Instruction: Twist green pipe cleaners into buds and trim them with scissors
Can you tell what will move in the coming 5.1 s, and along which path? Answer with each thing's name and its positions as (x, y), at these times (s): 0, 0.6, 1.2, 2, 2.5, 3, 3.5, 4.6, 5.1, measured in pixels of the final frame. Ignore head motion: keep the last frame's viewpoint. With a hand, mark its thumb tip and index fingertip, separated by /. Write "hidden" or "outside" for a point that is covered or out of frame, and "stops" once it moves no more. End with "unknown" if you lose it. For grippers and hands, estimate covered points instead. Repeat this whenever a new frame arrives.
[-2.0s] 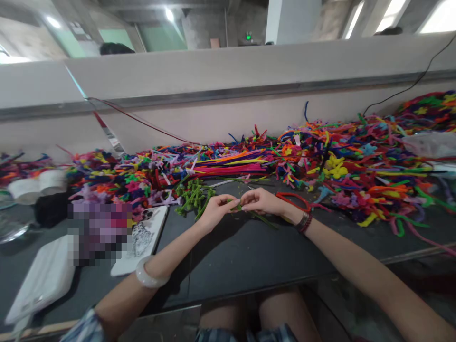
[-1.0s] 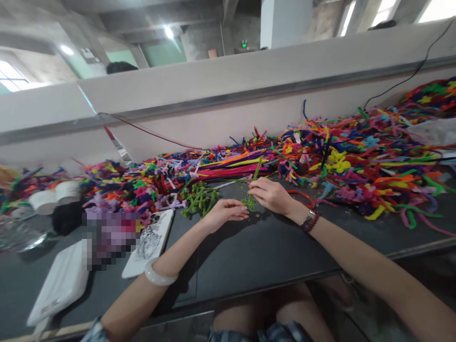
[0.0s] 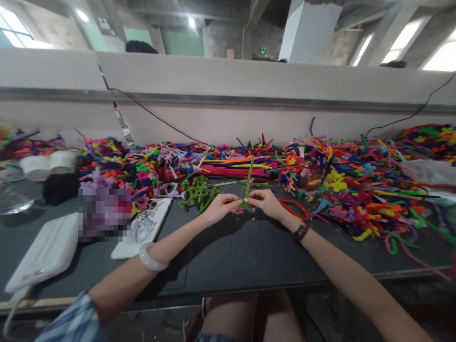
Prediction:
green pipe cleaner bud with stem: (247, 195) (246, 195) (244, 196) (242, 197) (239, 199) (239, 202) (237, 200) (244, 197) (247, 199)
right hand: (245, 201)/(247, 203) (248, 199)/(247, 203) (245, 203)/(245, 205) (246, 198)/(245, 204) (244, 203)/(244, 206) (243, 204)/(244, 206) (242, 209)/(244, 212) (244, 202)/(246, 206) (244, 203)/(242, 206)

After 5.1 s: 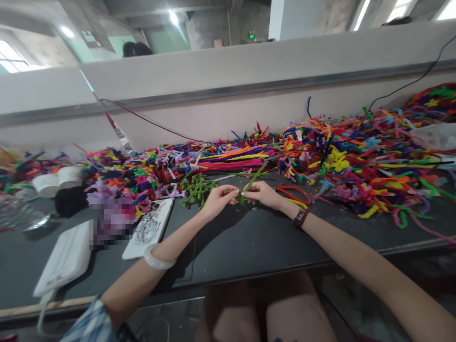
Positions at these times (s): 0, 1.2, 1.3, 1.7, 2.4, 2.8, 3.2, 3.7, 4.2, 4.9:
left hand: (239, 191)/(240, 192) (240, 194)/(240, 199) (241, 195)/(240, 200) (239, 193)/(239, 200) (244, 199)/(242, 203) (240, 192)/(238, 198) (241, 193)/(240, 197) (240, 195)/(239, 194) (242, 197)/(238, 198) (242, 197)/(237, 198)
right hand: (242, 194)/(242, 196) (242, 195)/(245, 199) (242, 194)/(246, 197) (244, 187)/(243, 189) (242, 193)/(244, 193) (249, 185)/(248, 194) (249, 192)/(250, 196) (248, 188)/(248, 189) stops

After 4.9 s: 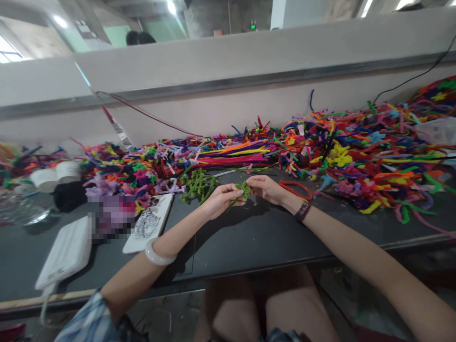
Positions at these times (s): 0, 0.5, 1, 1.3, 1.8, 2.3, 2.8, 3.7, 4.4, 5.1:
left hand: (243, 192)/(238, 194) (244, 194)/(240, 195) (244, 193)/(243, 194) (245, 195)/(243, 201) (242, 196)/(242, 202) (240, 199)/(245, 201) (239, 197)/(235, 205) (240, 198)/(239, 205) (236, 195)/(240, 194) (239, 196)/(239, 199)
right hand: (247, 183)/(246, 186) (246, 185)/(245, 189) (244, 185)/(245, 188) (244, 186)/(247, 191) (242, 190)/(249, 197) (244, 197)/(247, 200) (242, 196)/(241, 200) (243, 196)/(243, 199) (241, 192)/(247, 197) (243, 194)/(240, 196)

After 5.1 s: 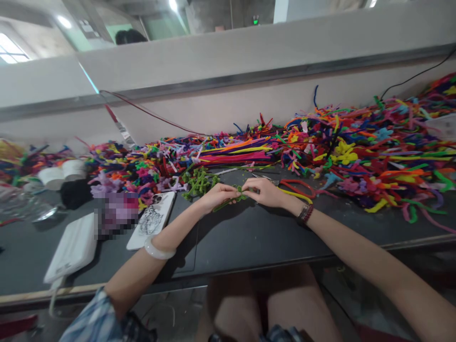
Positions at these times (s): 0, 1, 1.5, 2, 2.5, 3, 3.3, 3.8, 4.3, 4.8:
green pipe cleaner bud with stem: (237, 194) (242, 191) (241, 192) (241, 190) (248, 188) (248, 185) (242, 181) (241, 183) stops
left hand: (241, 194)/(241, 197) (238, 187)/(236, 184) (239, 186)/(235, 185) (239, 188)/(240, 183) (240, 187)/(243, 182) (246, 190)/(249, 188) (241, 183)/(244, 183) (241, 184)/(244, 184) (241, 184)/(243, 183) (244, 187)/(248, 186)
right hand: (245, 192)/(242, 194) (244, 196)/(246, 197) (239, 200)/(242, 201) (247, 189)/(244, 190) (251, 189)/(247, 189) (253, 188)/(252, 191) (250, 186)/(240, 176) (247, 187)/(236, 178) (247, 182)/(245, 182) (246, 182)/(245, 184)

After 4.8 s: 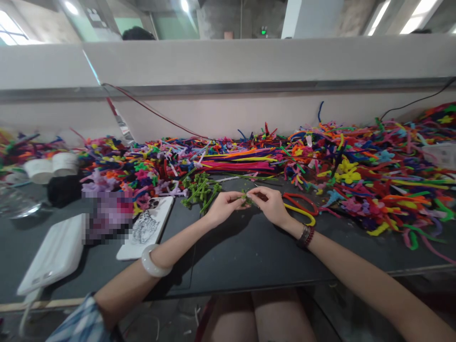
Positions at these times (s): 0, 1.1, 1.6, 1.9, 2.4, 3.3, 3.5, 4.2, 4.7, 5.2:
left hand: (248, 200)/(251, 198) (245, 197)/(246, 196) (245, 196)/(245, 193) (248, 200)/(248, 197) (247, 199)/(247, 198) (244, 196)/(245, 194) (245, 195)/(244, 192) (248, 199)/(248, 198) (246, 200)/(247, 199) (245, 196)/(245, 194)
right hand: (250, 195)/(248, 196) (246, 201)/(242, 195) (248, 197)/(249, 196) (249, 195)/(248, 196) (249, 197)/(246, 196) (246, 201)/(240, 191) (249, 196)/(248, 194) (249, 196)/(244, 195) (248, 201)/(239, 197) (249, 195)/(246, 196)

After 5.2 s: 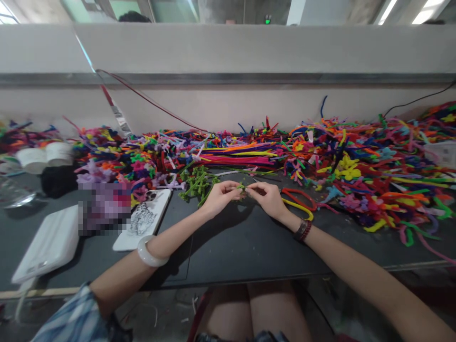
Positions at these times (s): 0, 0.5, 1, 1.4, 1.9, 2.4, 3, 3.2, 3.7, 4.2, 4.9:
left hand: (244, 190)/(243, 188) (244, 195)/(246, 195) (242, 195)/(244, 194) (239, 186)/(245, 185) (226, 173)/(253, 187) (238, 188)/(249, 180) (246, 197)/(250, 182) (243, 197)/(247, 185) (239, 194)/(246, 185) (238, 194)/(246, 190) (242, 193)/(245, 191)
right hand: (248, 189)/(245, 190) (247, 190)/(244, 191) (249, 201)/(237, 194) (251, 193)/(242, 190) (252, 193)/(247, 198) (256, 190)/(251, 182) (253, 190)/(249, 188) (251, 192)/(245, 190) (248, 192)/(245, 193) stops

